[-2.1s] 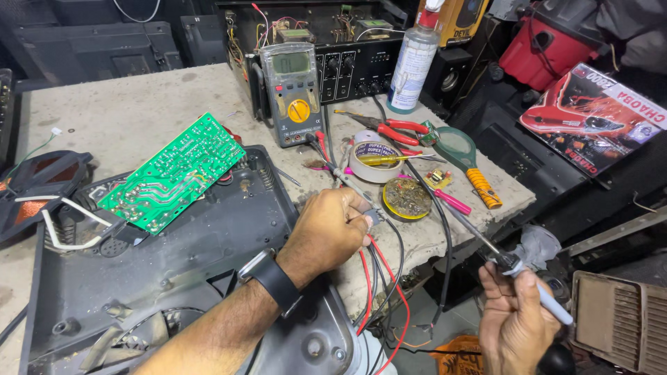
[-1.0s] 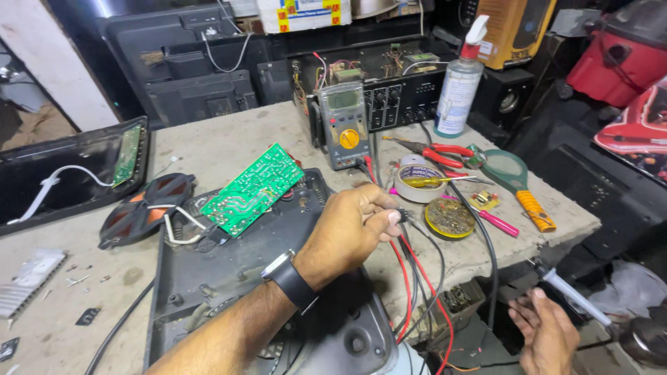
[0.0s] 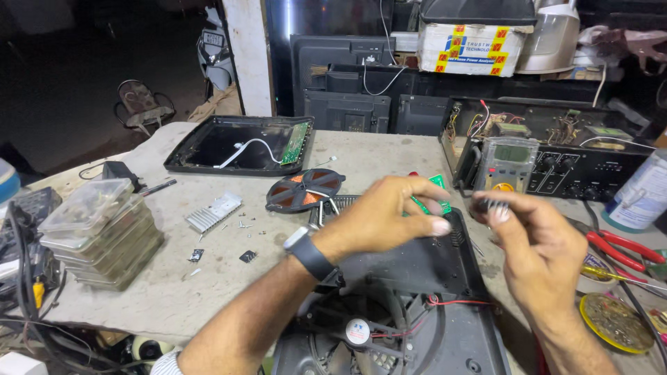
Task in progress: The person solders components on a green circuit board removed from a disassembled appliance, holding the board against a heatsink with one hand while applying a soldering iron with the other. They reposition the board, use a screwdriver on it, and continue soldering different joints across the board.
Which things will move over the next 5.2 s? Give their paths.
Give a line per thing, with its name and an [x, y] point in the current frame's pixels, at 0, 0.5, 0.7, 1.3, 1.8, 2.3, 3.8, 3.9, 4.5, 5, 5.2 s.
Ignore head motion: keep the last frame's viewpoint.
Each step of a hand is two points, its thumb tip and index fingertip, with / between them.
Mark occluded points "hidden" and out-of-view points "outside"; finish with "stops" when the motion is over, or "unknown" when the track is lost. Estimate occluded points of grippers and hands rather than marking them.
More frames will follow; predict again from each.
green circuit board with cream component side: [425, 200] [397, 205] [394, 207] [391, 230] [388, 232] [387, 235] [374, 231] stops
small black electronic component with metal legs: [492, 207] [411, 175] [401, 175] [403, 237] [392, 246] [390, 252] [382, 258] [383, 258] [378, 255] stops
left hand: [441, 228]/[443, 202] [358, 241]/[352, 217] [361, 247]/[353, 226] [368, 241]/[364, 240] [368, 247]/[369, 241] [351, 251]/[366, 220] [353, 246]/[356, 225] [351, 247]/[356, 226] [351, 247]/[359, 221] [349, 239]/[361, 210] [351, 240]/[362, 208]
right hand: [496, 214]/[491, 201] [417, 181]/[415, 164] [407, 180]/[403, 164] [415, 242]/[411, 227] [404, 254]/[401, 240] [401, 262]/[399, 248] [403, 273]/[387, 257] [403, 271]/[389, 257] [395, 269]/[385, 254] [392, 271]/[383, 258] [393, 272]/[385, 261]

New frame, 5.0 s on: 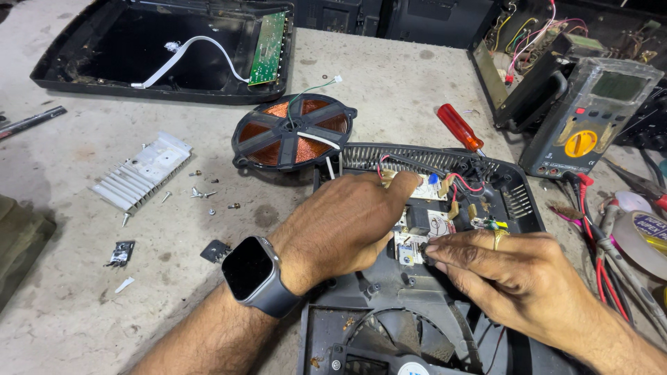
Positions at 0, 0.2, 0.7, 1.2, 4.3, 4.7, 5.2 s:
soldering iron with grey-blue handle: hidden hidden hidden hidden hidden [574, 272] [540, 260]
green circuit board with cream component side: [431, 219] [431, 219] [432, 218] [449, 210] [464, 190] stops
left hand: [382, 222]/[403, 178] [383, 224]/[406, 174] [375, 225]/[406, 180] [395, 220]/[407, 168] [429, 160]/[421, 158] stops
right hand: [451, 274]/[436, 253] [452, 276]/[438, 257] [446, 280]/[432, 257] [463, 253]/[468, 203] [618, 327]/[644, 302] [575, 290]/[594, 257] [538, 286]/[564, 253]

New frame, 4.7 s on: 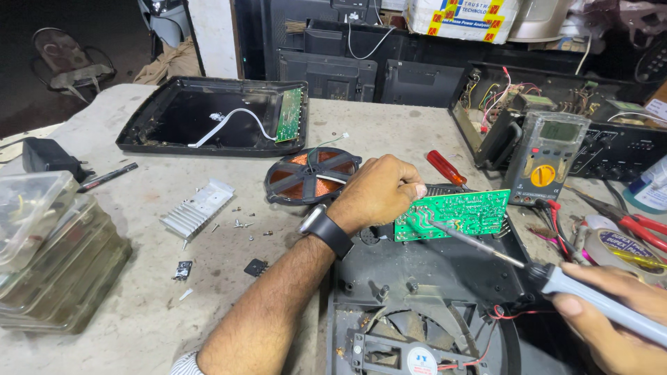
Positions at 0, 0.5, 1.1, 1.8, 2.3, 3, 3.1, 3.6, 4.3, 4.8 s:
soldering iron with grey-blue handle: [552, 280] [518, 267] [519, 267] [519, 267] [517, 268] [514, 270] [514, 270] [520, 273] [526, 266] [522, 267]
right hand: [556, 295]/[566, 265] [520, 289]/[535, 259] [521, 287]/[533, 258] [526, 287]/[539, 257] [521, 291]/[537, 257] [519, 291]/[535, 260] [520, 289]/[536, 260] [524, 291]/[539, 261] [534, 281]/[545, 256] [527, 282]/[540, 251]

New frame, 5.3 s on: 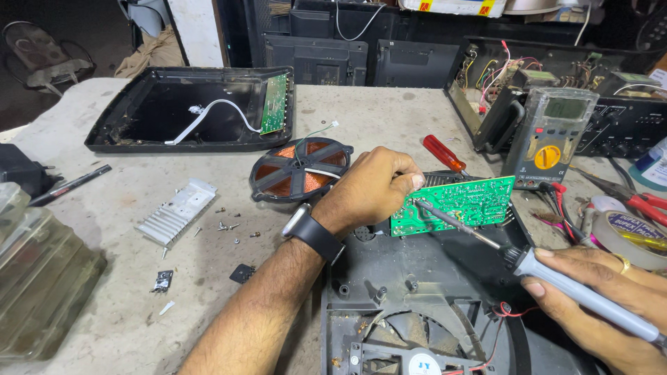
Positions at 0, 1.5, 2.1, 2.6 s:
left hand: [420, 180]/[417, 182] [419, 183]/[415, 185] [418, 184]/[416, 189] [419, 186]/[412, 195]

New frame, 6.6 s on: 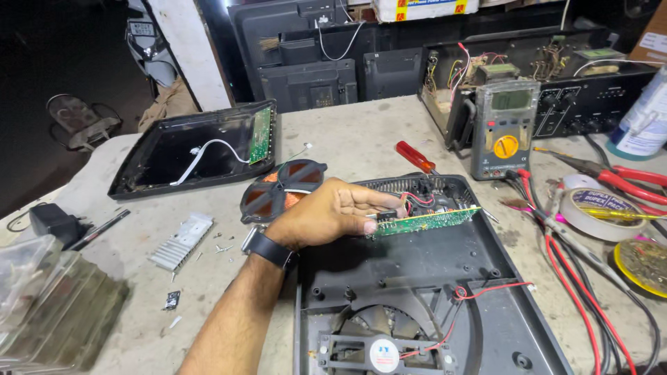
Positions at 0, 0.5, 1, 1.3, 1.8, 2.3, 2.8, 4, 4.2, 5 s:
green circuit board with cream component side: [422, 221] [424, 219] [414, 214] [417, 211] [377, 243] [403, 207] [402, 215] [398, 191] stops
finned aluminium heatsink: [181, 242] [181, 242] [181, 242] [181, 242] [179, 231] [376, 154] [371, 183] [353, 170] [353, 174] [353, 176]
left hand: [374, 229]/[399, 204] [373, 227]/[399, 203] [382, 210]/[391, 175] [393, 209]/[391, 185] [375, 191]/[363, 183] [369, 189]/[329, 168] [369, 202]/[361, 178] [353, 180]/[358, 179] [350, 178]/[356, 183] [362, 200]/[363, 175]

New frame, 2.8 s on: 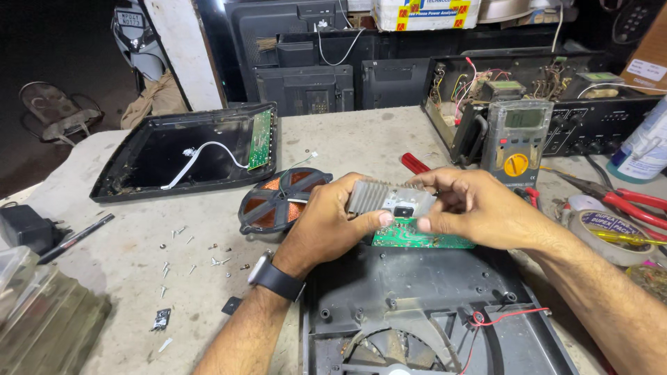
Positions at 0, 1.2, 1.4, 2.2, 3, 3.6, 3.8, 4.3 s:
green circuit board with cream component side: [422, 235] [418, 209] [417, 211] [414, 211] [413, 211] [418, 210] [418, 210] [411, 224]
finned aluminium heatsink: [392, 200] [372, 185] [372, 189] [372, 191] [373, 190] [371, 190] [371, 190] hidden
left hand: [389, 221]/[380, 193] [371, 195]/[374, 194] [368, 193]/[372, 198] [380, 218]/[379, 190] [382, 212]/[381, 190] [382, 212]/[378, 195] [380, 212]/[377, 196] [394, 199]/[383, 171]
right hand: [423, 226]/[410, 189] [413, 196]/[417, 184] [414, 197]/[419, 184] [413, 199]/[417, 183] [415, 196]/[415, 186] [425, 191]/[416, 180] [428, 194]/[421, 179] [257, 231]/[246, 218]

